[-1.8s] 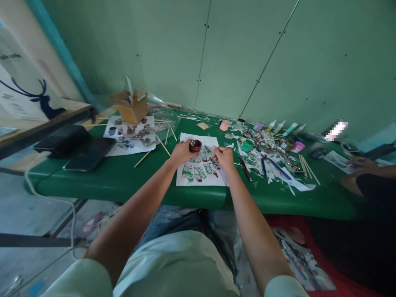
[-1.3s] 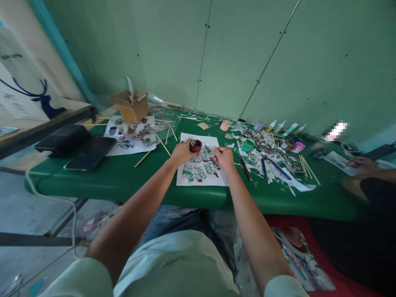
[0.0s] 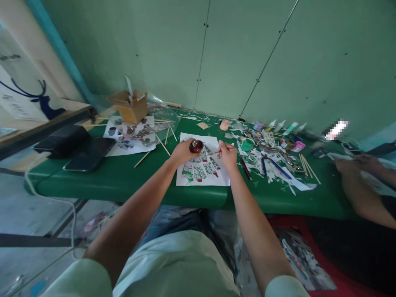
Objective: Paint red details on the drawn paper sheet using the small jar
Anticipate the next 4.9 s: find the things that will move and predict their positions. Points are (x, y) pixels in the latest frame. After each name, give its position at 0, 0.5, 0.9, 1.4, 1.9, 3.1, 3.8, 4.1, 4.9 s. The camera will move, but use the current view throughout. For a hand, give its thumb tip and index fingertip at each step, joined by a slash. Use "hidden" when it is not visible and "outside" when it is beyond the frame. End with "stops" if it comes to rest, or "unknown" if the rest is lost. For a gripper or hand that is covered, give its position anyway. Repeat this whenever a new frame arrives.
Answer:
right hand: (221, 141)/(219, 151) (222, 140)/(217, 148) (228, 139)/(221, 147) (225, 140)/(220, 149) (213, 145)/(213, 154) stops

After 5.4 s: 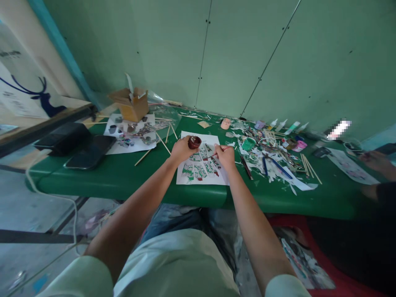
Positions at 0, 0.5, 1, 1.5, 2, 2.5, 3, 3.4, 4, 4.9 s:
thin paintbrush: (217, 153) (216, 152) (216, 153) (216, 154) (216, 154) (217, 154) (218, 146) (216, 146) (217, 148) (221, 143)
left hand: (198, 150)/(194, 140) (198, 150)/(194, 140) (199, 150)/(193, 140) (199, 150)/(194, 140) (198, 150)/(194, 139) (199, 150)/(194, 140) (200, 154)/(200, 139) (200, 155)/(201, 140) (200, 155)/(202, 140) (197, 144)/(193, 131)
right hand: (216, 144)/(215, 154) (217, 143)/(215, 153) (215, 144)/(214, 154) (215, 144)/(215, 154) (214, 144)/(214, 154) (215, 144)/(215, 155) (232, 137)/(226, 146) (226, 138)/(221, 146) (227, 138)/(222, 147) (233, 137)/(226, 143)

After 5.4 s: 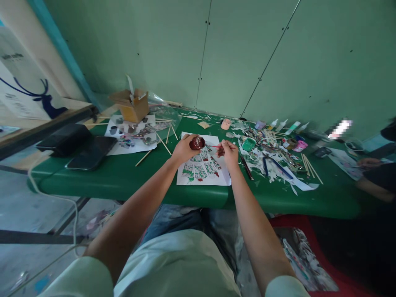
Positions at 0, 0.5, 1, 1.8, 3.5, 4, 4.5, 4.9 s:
small red paint jar: (197, 144) (195, 141) (197, 144) (186, 133) (187, 133) (190, 137) stops
thin paintbrush: (215, 146) (215, 143) (213, 146) (217, 142) (218, 150) (218, 153) (218, 154) (216, 151)
left hand: (200, 151)/(199, 136) (199, 148)/(196, 134) (198, 152)/(199, 137) (194, 138)/(185, 126) (194, 137)/(186, 128) (196, 141)/(190, 135) (196, 140)/(191, 136) (197, 141)/(191, 138)

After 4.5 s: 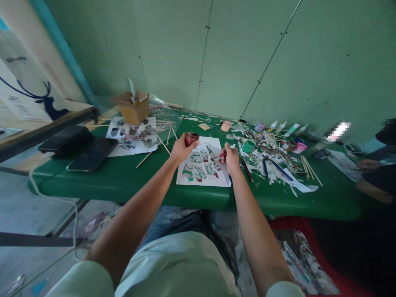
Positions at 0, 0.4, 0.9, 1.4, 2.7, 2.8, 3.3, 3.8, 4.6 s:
small red paint jar: (191, 139) (191, 140) (192, 140) (192, 140) (185, 152) (185, 153) (184, 153) (189, 129) (194, 139)
thin paintbrush: (218, 156) (216, 152) (219, 156) (220, 156) (223, 168) (221, 167) (220, 168) (214, 142) (215, 149)
left hand: (197, 142)/(192, 138) (198, 143)/(192, 140) (200, 143)/(193, 139) (199, 143)/(193, 139) (192, 159)/(186, 149) (193, 160)/(187, 149) (192, 158)/(185, 147) (197, 134)/(191, 129) (201, 145)/(194, 136)
right hand: (226, 142)/(223, 153) (220, 137)/(219, 150) (225, 144)/(222, 154) (226, 144)/(223, 156) (231, 154)/(225, 166) (228, 155)/(224, 165) (227, 156)/(223, 166) (224, 130)/(220, 140) (214, 141)/(214, 150)

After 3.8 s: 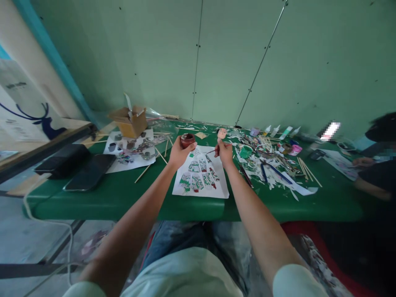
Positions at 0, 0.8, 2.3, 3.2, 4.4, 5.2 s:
small red paint jar: (187, 140) (193, 150) (193, 151) stops
thin paintbrush: (213, 151) (214, 158) stops
left hand: (195, 145)/(189, 140) (200, 154)/(193, 146) (200, 158)/(193, 149) stops
right hand: (221, 139)/(218, 149) (212, 150)/(213, 159) (218, 147)/(216, 156) stops

